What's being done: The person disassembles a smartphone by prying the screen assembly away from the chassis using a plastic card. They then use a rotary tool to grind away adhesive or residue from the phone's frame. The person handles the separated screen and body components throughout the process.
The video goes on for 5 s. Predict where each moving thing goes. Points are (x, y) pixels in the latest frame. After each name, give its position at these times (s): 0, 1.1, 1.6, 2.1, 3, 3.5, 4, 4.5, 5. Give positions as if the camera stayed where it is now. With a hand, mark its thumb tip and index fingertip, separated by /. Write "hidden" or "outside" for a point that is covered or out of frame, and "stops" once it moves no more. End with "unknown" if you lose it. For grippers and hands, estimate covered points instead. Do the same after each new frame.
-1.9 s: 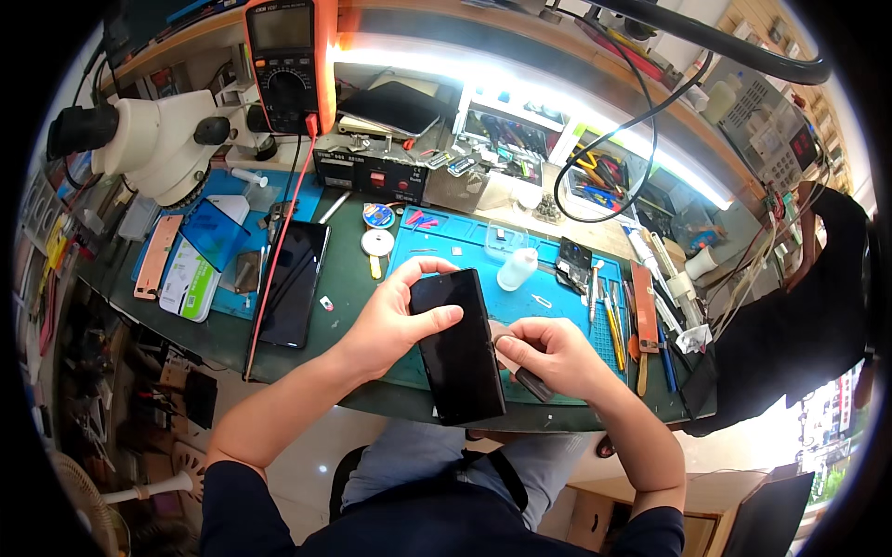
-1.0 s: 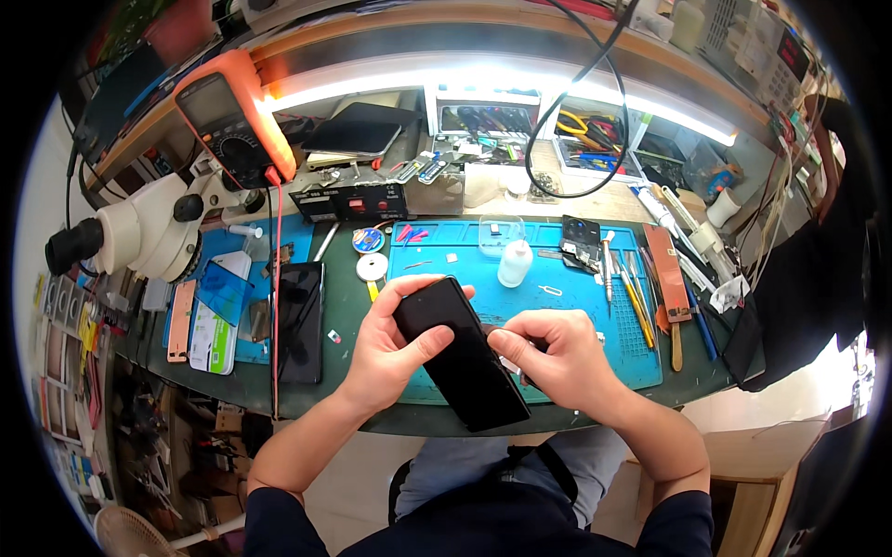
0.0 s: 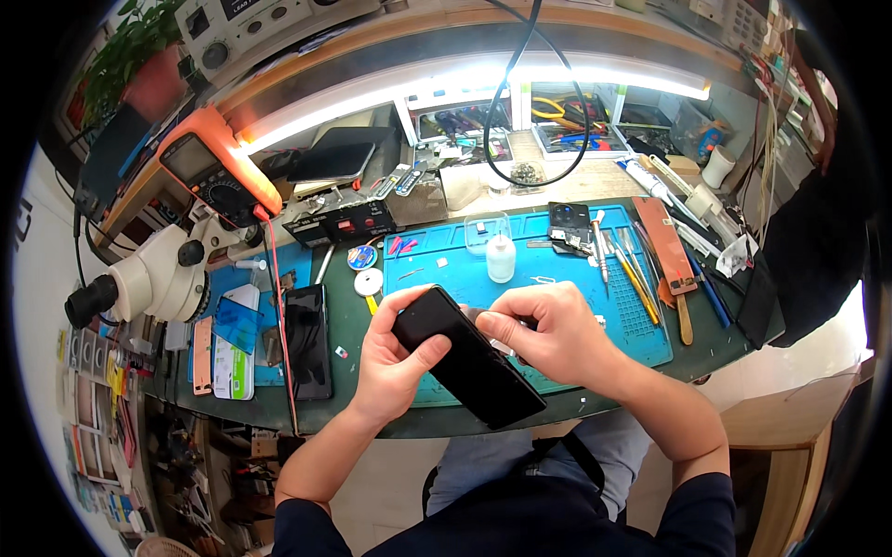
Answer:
black smartphone: (468, 358) (479, 362) (481, 356) (480, 368) (478, 392) stops
thin pry card with blue and black end: (499, 322) (507, 319) (505, 309) (508, 317) (526, 341) (529, 343) (527, 339) (541, 370) (532, 379)
small translucent squeeze bottle: (500, 258) (500, 258) (500, 258) (500, 258) (498, 295) (491, 309) (517, 250) (508, 253) (508, 253)
left hand: (443, 341)/(430, 294) (458, 349)/(444, 291) (457, 343)/(438, 282) (460, 349)/(449, 294) (450, 353)/(452, 318) (453, 356)/(455, 320) (443, 353)/(449, 316) (460, 365)/(462, 321) (461, 365)/(457, 320)
right hand: (481, 323)/(494, 330) (485, 322)/(496, 328) (485, 308)/(500, 318) (488, 321)/(503, 331) (530, 296)/(492, 275) (525, 309)/(485, 289) (518, 266)/(524, 229) (498, 346)/(504, 351) (491, 346)/(500, 355)

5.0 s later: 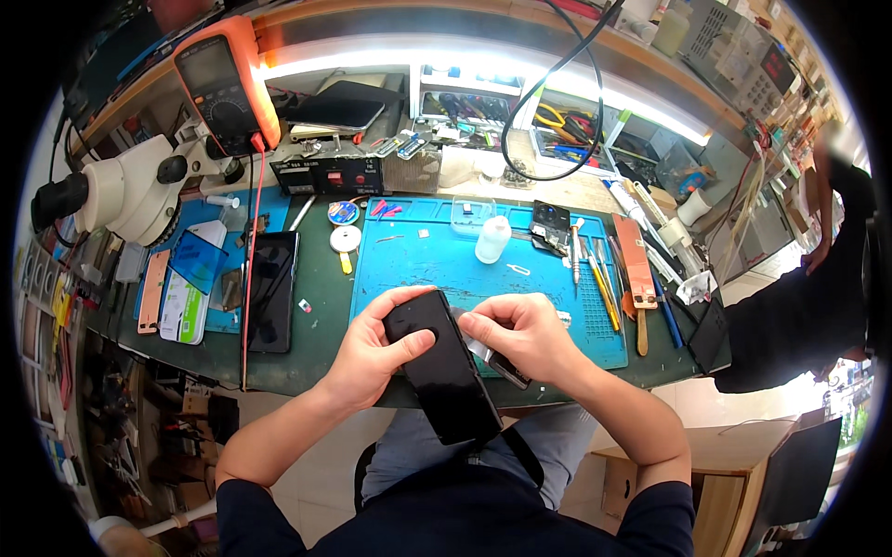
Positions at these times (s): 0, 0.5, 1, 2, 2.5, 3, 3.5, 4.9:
black smartphone: (442, 366) (446, 369) (441, 369) (433, 326) (438, 286) (426, 287) (408, 271) (414, 290)
thin pry card with blue and black end: (498, 361) (499, 358) (489, 365) (477, 297) hidden hidden hidden hidden
left hand: (433, 336)/(431, 291) (437, 343)/(438, 298) (428, 343)/(427, 296) (417, 307)/(422, 241) (428, 257)/(420, 180) (413, 259)/(412, 189) (391, 260)/(404, 198) (401, 290)/(417, 224)
right hand: (463, 322)/(467, 334) (463, 322)/(468, 332) (458, 322)/(459, 336) (463, 303)/(473, 295) (449, 270)/(468, 264) (440, 303)/(464, 298) (451, 320)/(452, 313) (428, 333)/(441, 318)

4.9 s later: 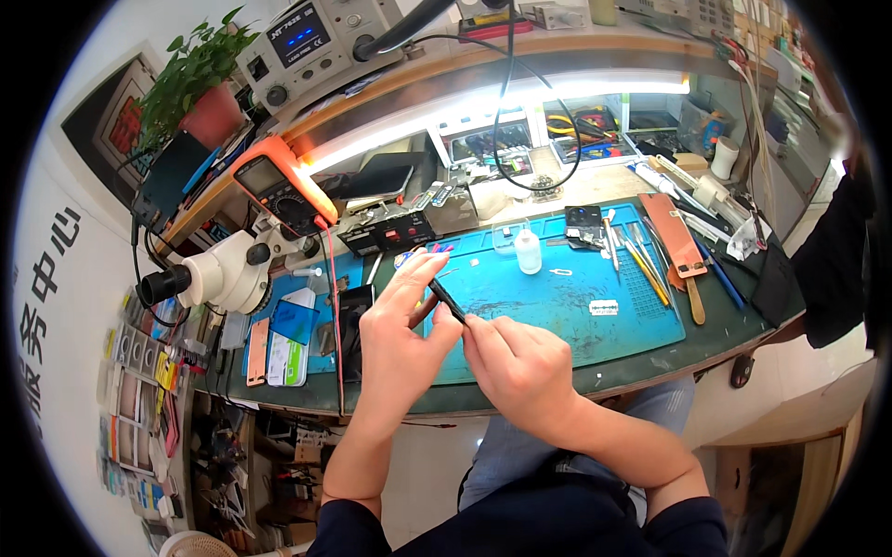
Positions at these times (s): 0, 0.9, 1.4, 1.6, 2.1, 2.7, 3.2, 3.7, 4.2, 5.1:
black smartphone: (452, 305) (450, 300) (459, 297) (478, 294) (525, 283) (546, 288) (526, 322) (478, 284) (509, 310) (511, 316)
thin pry card with blue and black end: hidden hidden hidden hidden (578, 321) (600, 290) (599, 233) (584, 300) (616, 331) (616, 331)
left hand: (441, 306)/(442, 255) (437, 307)/(442, 253) (443, 312)/(455, 256) (476, 317)/(483, 257) (556, 311)/(473, 244) (570, 319)/(499, 251) (552, 334)/(556, 267) (454, 255)/(436, 215) (483, 293)/(472, 235) (477, 308)/(499, 259)
right hand: (472, 337)/(477, 323) (468, 326)/(471, 321) (476, 320)/(495, 327) (494, 306)/(515, 312) (561, 295)/(565, 295) (586, 288)/(595, 284) (616, 231)/(626, 234) (585, 308)/(588, 291) (511, 348)/(503, 283) (504, 362)/(507, 275)

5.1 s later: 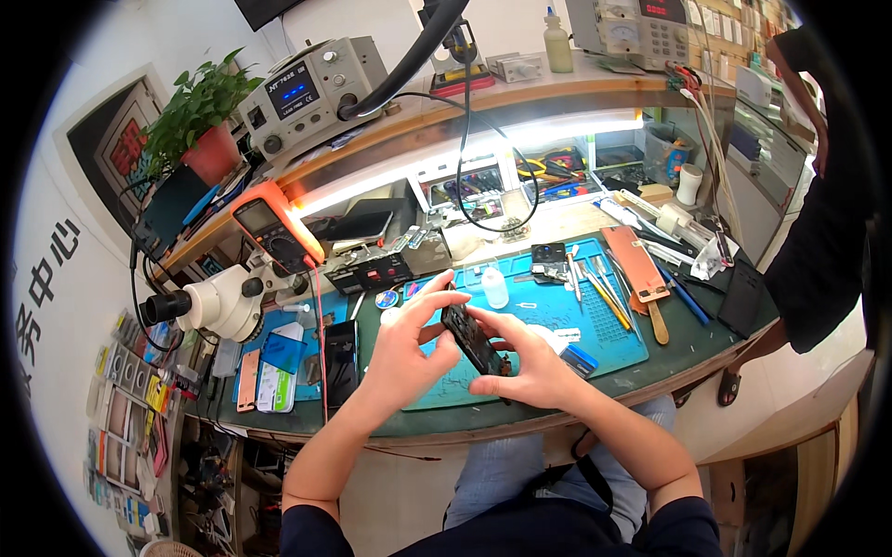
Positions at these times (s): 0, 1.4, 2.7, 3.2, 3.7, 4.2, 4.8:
black smartphone: (475, 344) (477, 330) (501, 319) (521, 327) stops
thin pry card with blue and black end: (571, 354) (545, 337) (595, 347) (572, 306) (574, 300) (570, 284) (578, 291)
left hand: (444, 337)/(463, 293) (458, 310)/(464, 258) (514, 350)/(483, 271) (532, 349)/(499, 281) (541, 340)/(496, 284) (551, 340)/(489, 275) (547, 342)/(494, 291)
right hand: (470, 385)/(472, 308) (560, 342)/(554, 322) (546, 354)/(547, 325) (542, 307)/(529, 283) (539, 300)/(542, 288) (537, 288)/(540, 277) (541, 288)/(551, 281)

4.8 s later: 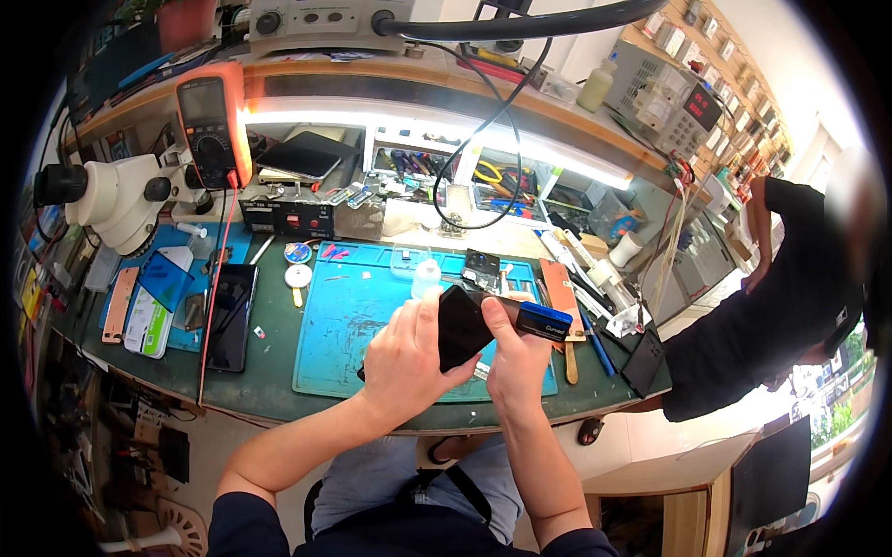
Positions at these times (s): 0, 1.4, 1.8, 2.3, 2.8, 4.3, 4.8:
black smartphone: (454, 329) (467, 344) (443, 352) (369, 318) (318, 324) (322, 330) (329, 333)
thin pry card with blue and black end: (530, 316) (500, 257) (524, 293) (495, 310) (402, 394) (397, 368) (391, 353)
left hand: (470, 354)/(438, 287) (468, 365)/(459, 303) (436, 383)/(428, 296) (292, 320)/(320, 274) (298, 297)/(325, 265) (323, 311)/(328, 280) (329, 312)/(338, 283)
right hand: (488, 300)/(496, 295) (474, 297)/(479, 296) (489, 323)/(490, 313) (459, 318)/(455, 319) (397, 404)/(393, 380) (380, 355)/(382, 368) (380, 340)/(380, 353)

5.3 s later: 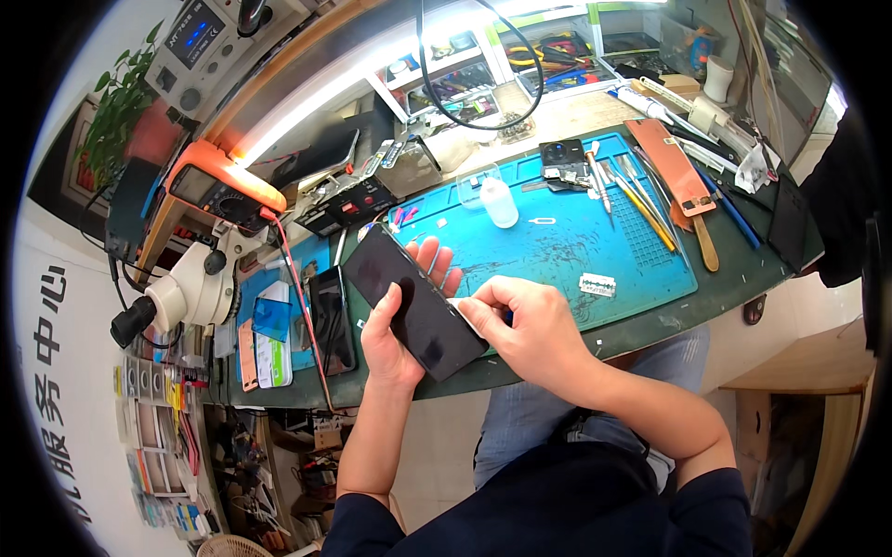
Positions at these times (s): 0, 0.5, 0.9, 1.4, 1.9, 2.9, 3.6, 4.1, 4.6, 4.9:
black smartphone: (413, 302) (421, 313) (507, 292) (495, 302) (406, 356) (413, 321) stops
thin pry card with blue and black end: (488, 312) (493, 326) (581, 318) (570, 318) (482, 364) (507, 344) (516, 351) (517, 343) (510, 349) (497, 350)
small translucent squeeze bottle: (499, 202) (499, 202) (499, 202) (499, 202) (499, 202) (450, 291) (438, 298) (492, 210) (478, 220) (478, 220)
left hand: (386, 282)/(411, 242) (306, 302)/(390, 244) (348, 437)/(327, 405) (272, 459)/(259, 424) (311, 319)/(375, 265) (353, 277)/(396, 252) (359, 278)/(403, 254) (359, 283)/(405, 256) (349, 281)/(384, 247) (343, 290)/(374, 251)
right hand: (465, 307)/(478, 316) (472, 346)/(479, 338) (556, 332)/(556, 306) (546, 336)/(544, 315) (462, 389)/(451, 364) (482, 277)/(435, 265) (474, 282)/(425, 267) (494, 230)/(496, 189) (474, 316)/(482, 322) (459, 319)/(469, 330)

